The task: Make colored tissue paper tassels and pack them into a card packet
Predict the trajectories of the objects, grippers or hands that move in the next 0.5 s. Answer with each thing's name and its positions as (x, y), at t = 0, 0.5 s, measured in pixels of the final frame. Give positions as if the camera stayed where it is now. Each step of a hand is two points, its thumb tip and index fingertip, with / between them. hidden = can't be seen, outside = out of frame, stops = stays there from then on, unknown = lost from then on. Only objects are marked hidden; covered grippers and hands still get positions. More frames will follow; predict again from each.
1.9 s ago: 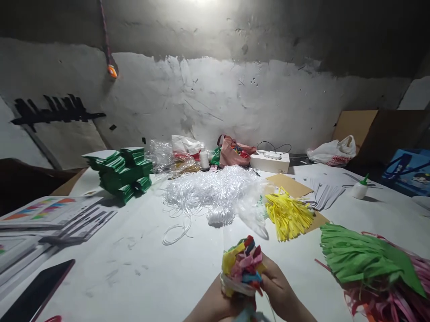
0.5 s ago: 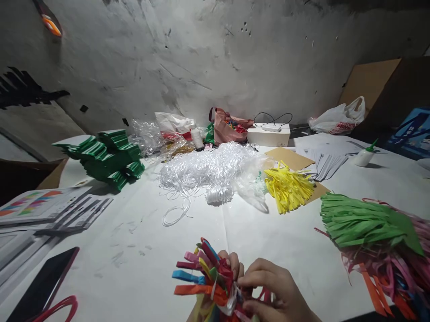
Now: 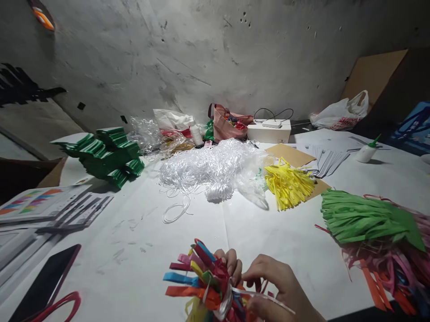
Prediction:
multicolored tissue tassel bundle: (208, 288) (214, 295)
left hand: (202, 268)/(221, 267) (206, 279)/(227, 274)
right hand: (247, 303)/(240, 287) (251, 283)/(244, 277)

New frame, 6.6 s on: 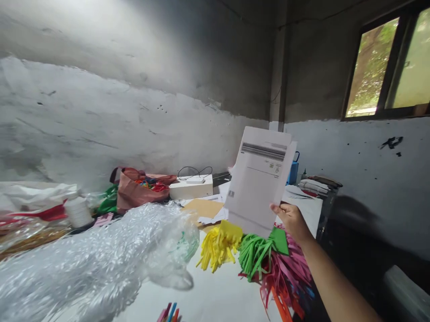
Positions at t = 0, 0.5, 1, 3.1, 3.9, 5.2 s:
white printed card packet: (259, 182) outside hidden hidden hidden hidden
right hand: (268, 204)/(275, 217) outside unknown

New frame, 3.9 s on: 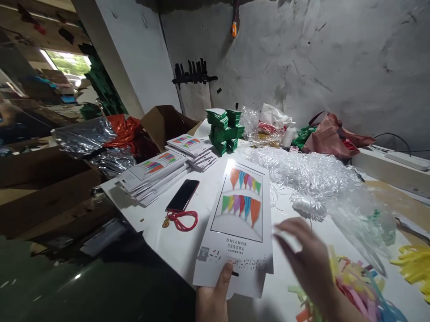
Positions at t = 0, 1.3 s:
white printed card packet: (237, 225) (309, 243)
left hand: (226, 257)/(220, 246) (223, 270)/(202, 234)
right hand: (274, 234)/(273, 225) (334, 288)/(314, 260)

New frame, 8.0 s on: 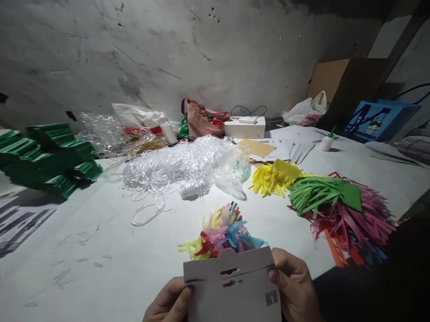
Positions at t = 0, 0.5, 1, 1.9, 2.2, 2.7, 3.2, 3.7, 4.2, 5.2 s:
white printed card packet: (232, 293) (230, 288) (239, 286) (230, 292) (225, 295) (227, 291) (231, 295) (231, 298) (231, 298) (229, 287)
right hand: (270, 269)/(271, 279) (263, 268)/(260, 284) (261, 260)/(252, 251) (240, 247)/(229, 232) (239, 249)/(226, 232) (241, 252)/(224, 231) (241, 236)/(227, 231) (246, 244)/(228, 229) (245, 239)/(230, 229) (254, 242)/(251, 235)

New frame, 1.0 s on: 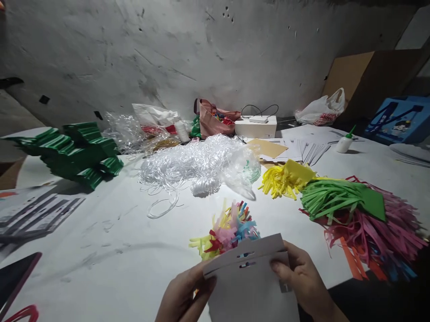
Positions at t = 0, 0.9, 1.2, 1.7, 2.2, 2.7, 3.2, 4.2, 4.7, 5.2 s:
white printed card packet: (250, 286) (242, 291) (237, 294) (238, 290) (243, 295) (242, 297) (242, 298) (240, 286) (241, 292) (241, 288)
left hand: (212, 278)/(214, 262) (222, 247)/(234, 240) (224, 248)/(236, 234) (228, 244)/(235, 226) (233, 248)/(236, 227) (231, 241)/(236, 223) (235, 245)/(237, 222) (216, 276)/(216, 244) (216, 282)/(224, 248) (217, 276)/(224, 241)
right hand: (273, 262)/(263, 252) (252, 248)/(240, 231) (251, 249)/(237, 231) (252, 252)/(236, 230) (253, 237)/(239, 230) (257, 244)/(239, 228) (256, 239)/(241, 229) (266, 243)/(263, 236) (268, 252)/(268, 250) (266, 247)/(246, 220)

